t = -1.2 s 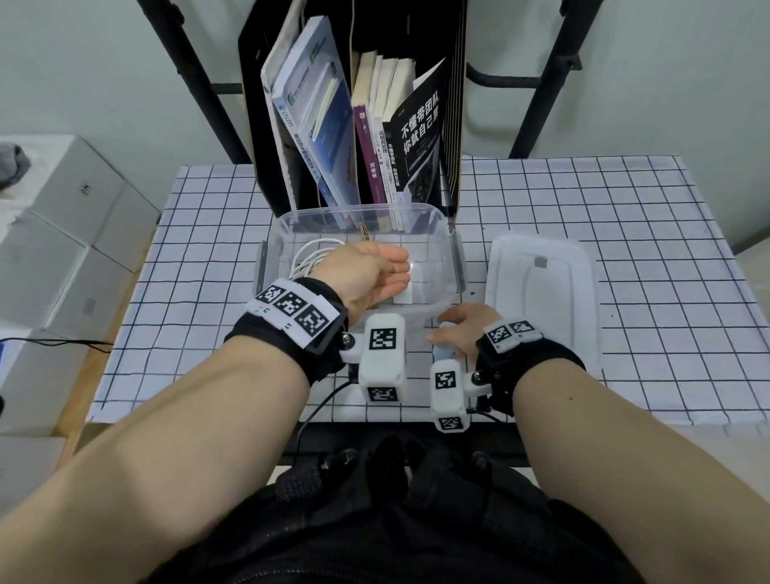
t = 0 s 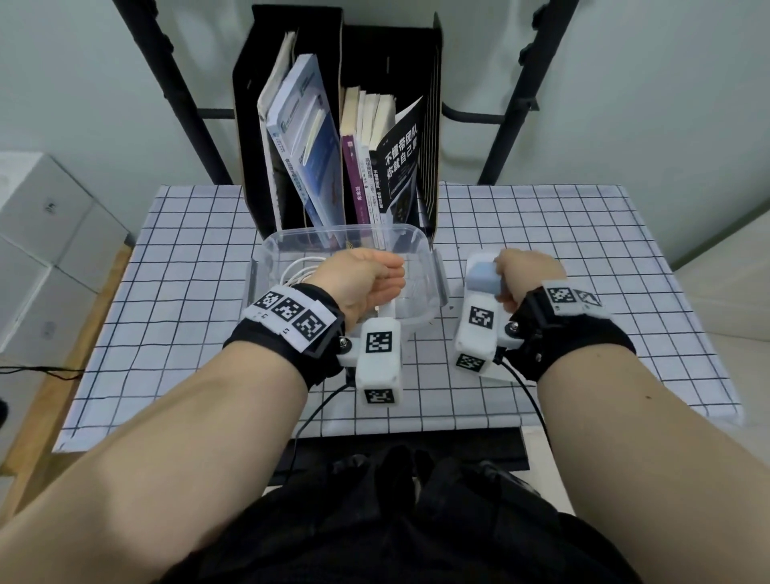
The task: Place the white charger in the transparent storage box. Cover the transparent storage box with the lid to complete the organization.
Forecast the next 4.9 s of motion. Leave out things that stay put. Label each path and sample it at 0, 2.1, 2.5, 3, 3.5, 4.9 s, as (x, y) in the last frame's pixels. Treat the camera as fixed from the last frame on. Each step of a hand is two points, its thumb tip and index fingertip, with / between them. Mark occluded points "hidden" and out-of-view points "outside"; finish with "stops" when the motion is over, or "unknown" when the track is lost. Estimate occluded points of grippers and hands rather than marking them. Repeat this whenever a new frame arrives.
small light-blue block: (484, 277) hidden (386, 319) stops
left hand: (387, 273)/(402, 265) (317, 260)/(333, 251) (352, 255)/(370, 247) (451, 257)/(474, 252) (516, 281)/(525, 275) (505, 293)/(490, 299)
right hand: (498, 262)/(499, 265) (375, 293)/(379, 297) (403, 271)/(403, 276) (506, 287)/(501, 297) (574, 314)/(564, 320) (563, 323)/(566, 335)

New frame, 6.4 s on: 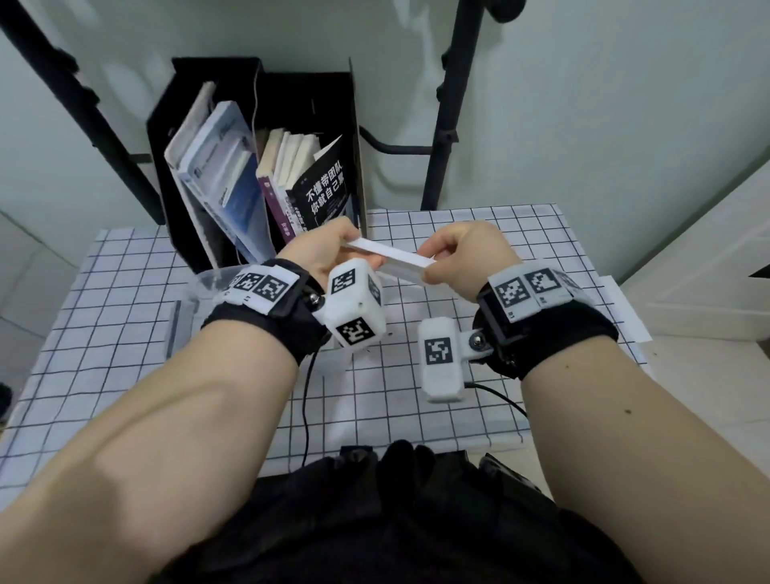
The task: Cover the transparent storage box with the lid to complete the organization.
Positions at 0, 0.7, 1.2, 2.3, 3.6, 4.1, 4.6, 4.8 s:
white box lid with grey handle: (391, 256) (325, 270) (273, 294) (280, 305) (305, 305) stops
left hand: (361, 246)/(366, 254) (225, 325)/(248, 301) (176, 325)/(186, 330) (195, 320)/(189, 309) (215, 316)/(206, 302) (216, 318)/(209, 306) (217, 320)/(202, 306) (217, 320)/(179, 306)
right hand: (424, 275)/(414, 259) (397, 258)/(415, 229) (352, 289)/(357, 275) (351, 293)/(358, 269) (377, 299)/(382, 276) (373, 304)/(380, 277) (375, 308)/(379, 281) (378, 308)/(397, 283)

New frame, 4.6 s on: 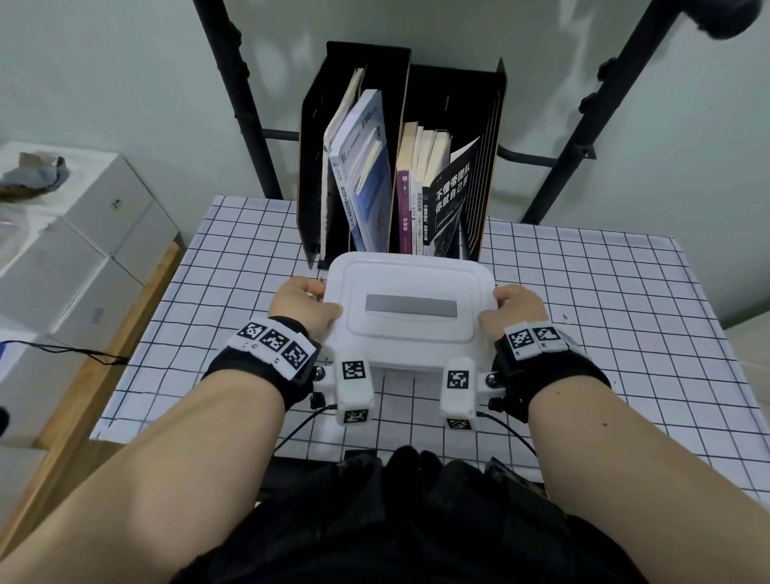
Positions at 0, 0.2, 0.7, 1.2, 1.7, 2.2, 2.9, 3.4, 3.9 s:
left hand: (336, 305)/(321, 288) (336, 304)/(299, 284) (340, 310)/(325, 319) (342, 308)/(326, 316) (342, 308)/(325, 317) (341, 308)/(326, 313) (339, 309)/(332, 296) (338, 308)/(334, 293) (340, 306)/(338, 291)
right hand: (490, 321)/(492, 293) (493, 322)/(513, 299) (488, 321)/(497, 323) (490, 317)/(499, 311) (493, 311)/(498, 307) (494, 310)/(497, 302) stops

